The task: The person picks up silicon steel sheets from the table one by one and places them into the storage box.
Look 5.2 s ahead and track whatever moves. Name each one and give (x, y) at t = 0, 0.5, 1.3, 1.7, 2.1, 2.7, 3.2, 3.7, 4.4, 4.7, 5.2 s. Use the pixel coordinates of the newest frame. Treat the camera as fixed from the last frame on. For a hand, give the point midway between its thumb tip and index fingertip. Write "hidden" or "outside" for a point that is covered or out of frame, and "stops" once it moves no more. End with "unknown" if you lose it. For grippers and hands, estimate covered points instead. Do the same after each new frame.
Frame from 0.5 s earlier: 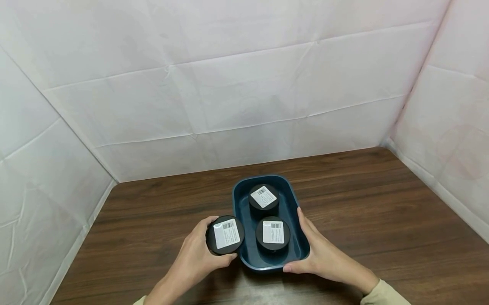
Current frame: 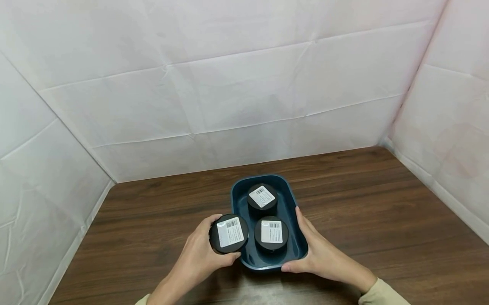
black round silicon steel piece with white barcode label: (229, 233) (236, 231) (246, 231) (253, 231) (254, 232) (258, 234) (262, 234) (266, 234) (270, 233) (270, 232) (272, 230)
left hand: (234, 231) (241, 229) (249, 229) (256, 228) (257, 230) (261, 231) (264, 232) (267, 232) (271, 230) stops

